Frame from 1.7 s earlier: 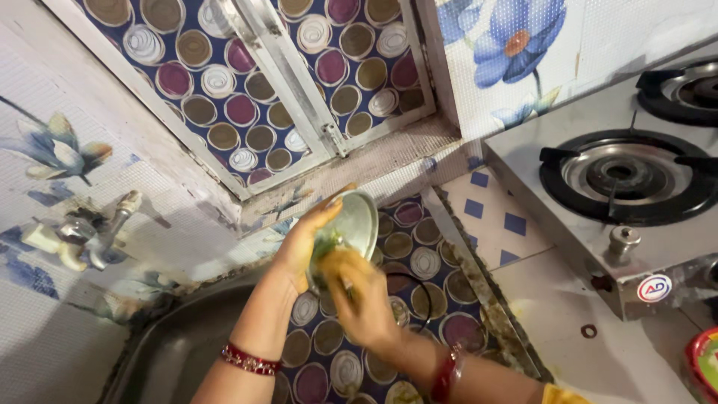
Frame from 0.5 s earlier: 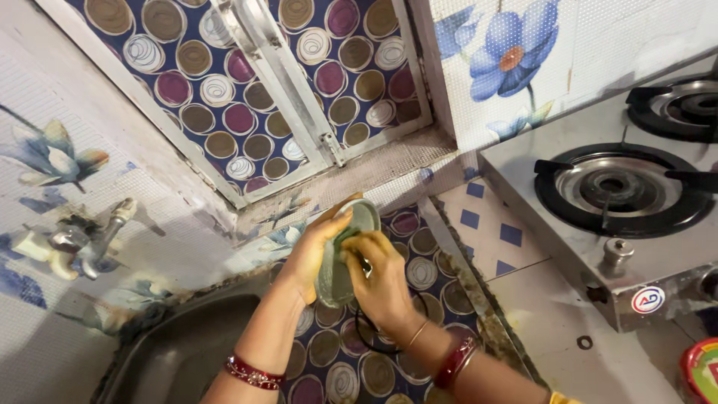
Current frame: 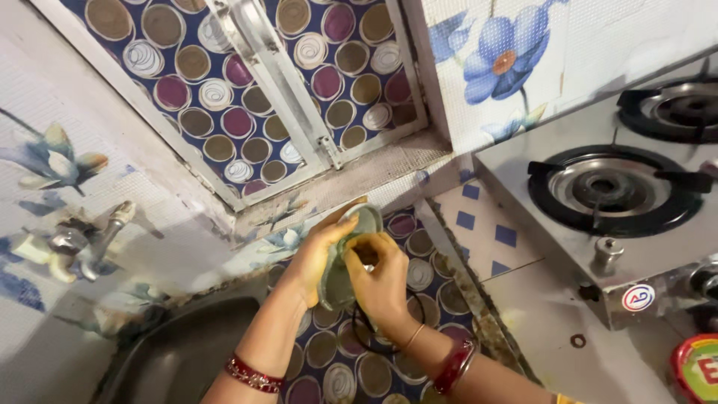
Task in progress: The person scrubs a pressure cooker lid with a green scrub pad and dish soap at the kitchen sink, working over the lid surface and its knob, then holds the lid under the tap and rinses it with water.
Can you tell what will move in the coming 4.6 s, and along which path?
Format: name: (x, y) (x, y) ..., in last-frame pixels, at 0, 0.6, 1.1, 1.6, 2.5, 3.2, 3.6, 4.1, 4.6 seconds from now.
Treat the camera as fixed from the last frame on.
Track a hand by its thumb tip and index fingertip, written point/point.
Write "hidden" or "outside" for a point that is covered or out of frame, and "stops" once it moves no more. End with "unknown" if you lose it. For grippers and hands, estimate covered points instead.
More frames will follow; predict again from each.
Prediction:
metal pressure cooker lid with black handle: (342, 258) (342, 255) (337, 255) (330, 246) (308, 249) (233, 252) (217, 270) (334, 308) (368, 309)
green scrub pad: (355, 242) (368, 231) (364, 287) (359, 288) (359, 293) (380, 267) (375, 225) (287, 192) (308, 197)
left hand: (351, 215)/(366, 200) (344, 225)/(358, 199) (326, 243)/(347, 221) (325, 273)/(331, 265) (317, 279)/(320, 280) (244, 266)/(244, 252) (240, 276)/(248, 264) (331, 304)/(287, 297) (321, 236)/(322, 232)
right hand: (350, 245)/(351, 239) (369, 250)/(366, 240) (371, 295)/(371, 284) (355, 292)/(357, 280) (361, 301)/(364, 292) (389, 256)/(384, 251) (361, 217)/(366, 217) (288, 214)/(288, 200) (323, 161)/(313, 168)

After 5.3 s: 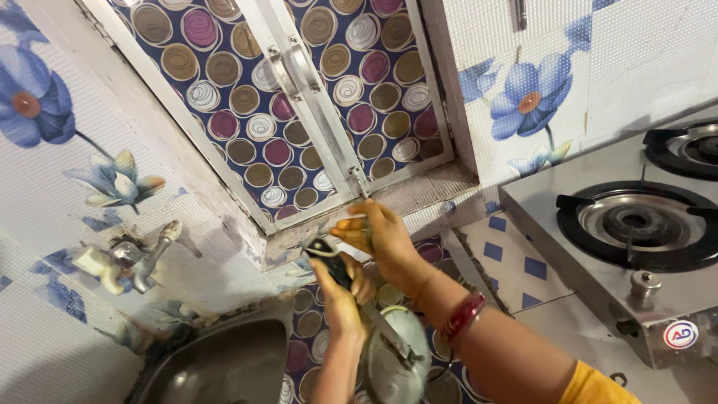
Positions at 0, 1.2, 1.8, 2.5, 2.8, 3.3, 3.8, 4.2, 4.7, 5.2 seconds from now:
metal pressure cooker lid with black handle: (395, 353) (390, 357) (418, 314) (396, 306) (405, 311) (406, 314) (392, 314) (380, 323) (372, 322) (380, 323)
green scrub pad: (361, 228) (369, 206) (343, 270) (351, 271) (344, 265) (348, 269) (342, 262) (376, 286) (368, 276) (355, 265)
left hand: (313, 264)/(354, 271) (346, 244)/(360, 227) (275, 234)/(297, 197) (257, 231)/(295, 233) (262, 226)/(302, 246) (275, 224)/(308, 249) (267, 225)/(301, 250) (244, 217)/(279, 245) (258, 207)/(290, 239) (275, 199)/(301, 236)
right hand: (362, 203)/(348, 207) (364, 206)/(358, 193) (350, 273)/(339, 257) (350, 273)/(349, 269) (346, 264)/(354, 267) (348, 265)/(355, 269) (345, 258)/(346, 267) (361, 288)/(354, 276) (350, 285)/(365, 280) (346, 272)/(365, 270)

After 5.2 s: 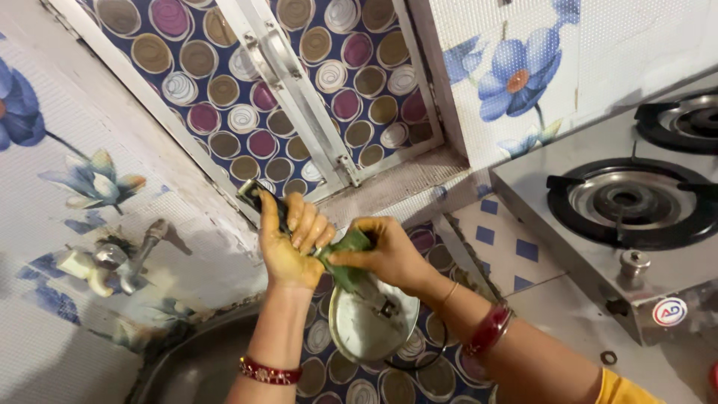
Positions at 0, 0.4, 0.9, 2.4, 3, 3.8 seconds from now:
metal pressure cooker lid with black handle: (374, 314) (382, 321) (378, 329) (377, 334) (393, 338) (404, 338)
green scrub pad: (348, 257) (355, 253) (371, 264) (340, 263) (348, 264) (368, 263)
left hand: (261, 193)/(290, 229) (276, 194)/(301, 231) (277, 189)/(301, 227) (274, 190)/(298, 226) (276, 195)/(300, 229) (308, 171)/(326, 211)
right hand: (338, 265)/(358, 262) (342, 264)/(361, 261) (360, 259)/(356, 250) (334, 258)/(338, 273) (341, 263)/(342, 267) (367, 243)/(363, 272)

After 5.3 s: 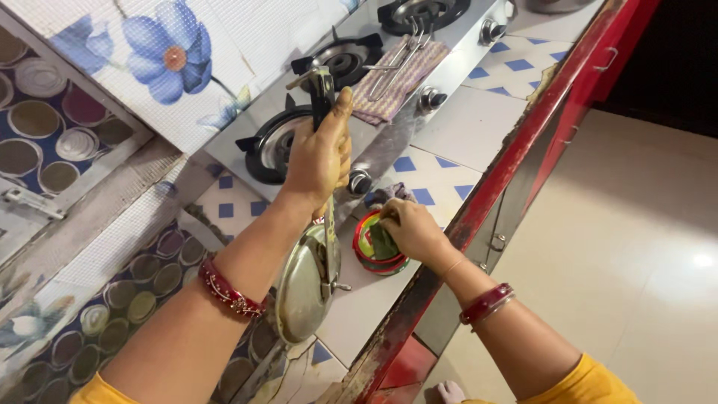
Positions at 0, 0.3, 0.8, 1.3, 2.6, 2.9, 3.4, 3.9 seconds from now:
metal pressure cooker lid with black handle: (307, 278) (301, 285) (144, 357) outside outside outside outside outside
green scrub pad: (383, 238) (391, 241) (397, 243) (397, 243) hidden hidden hidden hidden
left hand: (346, 92)/(332, 139) (333, 96)/(318, 146) (23, 156)/(71, 212) outside outside outside outside outside
right hand: (384, 222)/(384, 213) (393, 219)/(391, 206) (133, 261)/(147, 251) outside outside outside outside outside

